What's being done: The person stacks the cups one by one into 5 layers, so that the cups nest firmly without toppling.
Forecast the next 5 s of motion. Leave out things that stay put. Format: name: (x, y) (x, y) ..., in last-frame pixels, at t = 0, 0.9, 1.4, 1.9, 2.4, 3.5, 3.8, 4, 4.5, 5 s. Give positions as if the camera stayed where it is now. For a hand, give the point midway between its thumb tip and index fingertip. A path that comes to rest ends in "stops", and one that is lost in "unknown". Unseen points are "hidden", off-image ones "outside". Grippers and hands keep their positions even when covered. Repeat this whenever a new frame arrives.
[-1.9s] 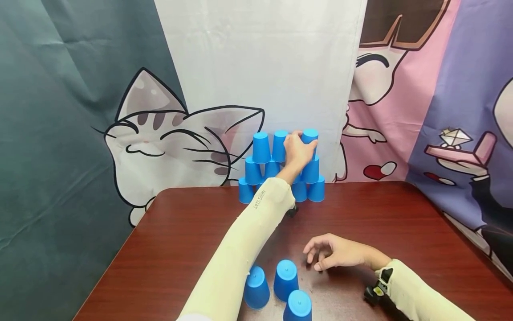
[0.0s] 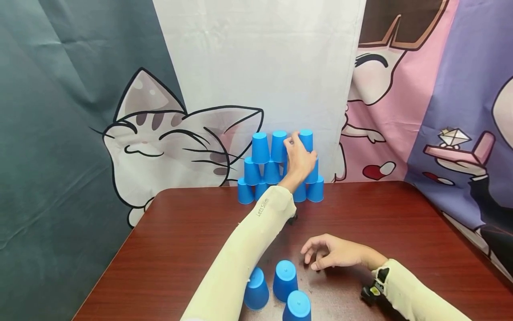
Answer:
left hand: (307, 140) (307, 149) (303, 162) (293, 173) (285, 186) (272, 217) (268, 218) (266, 223) (266, 239) (251, 265)
right hand: (308, 263) (307, 265) (308, 269) (310, 282) (311, 287) (301, 272) (296, 269) (292, 270) (289, 274) (286, 277)

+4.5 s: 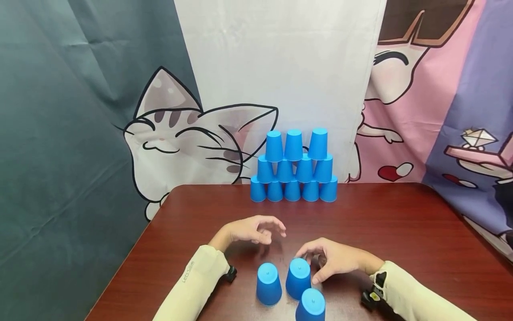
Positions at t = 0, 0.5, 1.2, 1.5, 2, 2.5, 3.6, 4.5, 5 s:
blue plastic cup: (298, 278) (298, 278) (299, 277) (301, 275) (306, 259) (308, 241) (309, 189) (306, 156) (297, 139)
blue plastic cup: (269, 284) (269, 284) (267, 284) (267, 284) (273, 265) (276, 252) (278, 244) stops
left hand: (280, 237) (265, 262) (268, 275) (268, 276) (275, 260) (278, 246) stops
right hand: (303, 273) (300, 275) (299, 277) (302, 273) (308, 256) (310, 237) (313, 185) (311, 149) (301, 133)

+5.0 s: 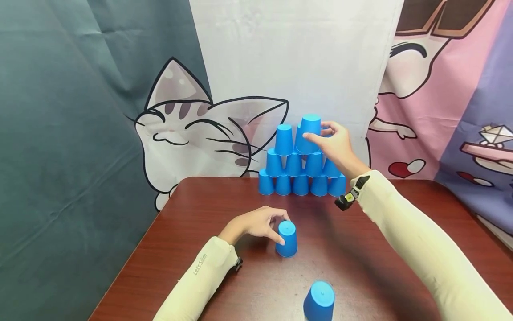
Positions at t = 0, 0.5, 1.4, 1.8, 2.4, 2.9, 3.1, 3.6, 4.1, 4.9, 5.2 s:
blue plastic cup: (309, 134) (298, 117) (295, 113) stops
blue plastic cup: (319, 302) (319, 302) (319, 302) (319, 302) (319, 302) (319, 302) (319, 302) (320, 301) (324, 277) (328, 228) (327, 214)
right hand: (313, 128) (302, 111) (299, 108) (300, 109) (315, 160) (329, 272) (326, 288) (322, 296) (326, 269) (332, 219) (333, 206)

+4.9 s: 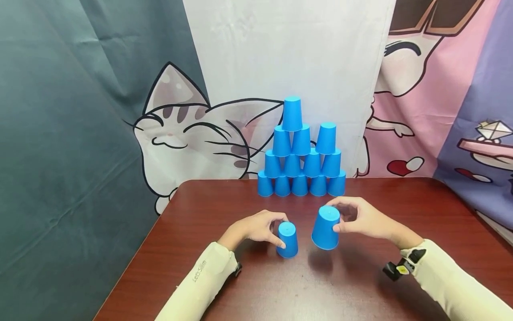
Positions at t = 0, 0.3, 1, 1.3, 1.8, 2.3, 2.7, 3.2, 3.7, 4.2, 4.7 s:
blue plastic cup: (287, 240) (287, 240) (290, 237) (291, 237) (291, 237) (291, 237) (291, 236) (291, 236) (291, 236) (292, 236) (296, 211)
blue plastic cup: (326, 227) (326, 214) (329, 192) (332, 175) (327, 144) (324, 117) (319, 112) stops
right hand: (330, 218) (331, 205) (335, 182) (338, 164) (334, 133) (330, 104) (325, 99) (321, 99) (324, 104) (332, 107) (340, 127)

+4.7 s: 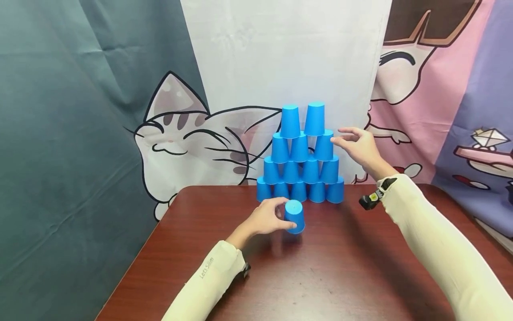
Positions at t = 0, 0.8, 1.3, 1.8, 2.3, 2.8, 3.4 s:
blue plastic cup: (294, 217) (295, 185) (295, 165) (299, 133) (300, 103) (303, 84) (305, 87)
left hand: (295, 216) (293, 182) (294, 160) (297, 126) (299, 97) (302, 76) (304, 80)
right hand: (337, 133) (325, 175) (320, 190) (320, 196) (318, 203) stops

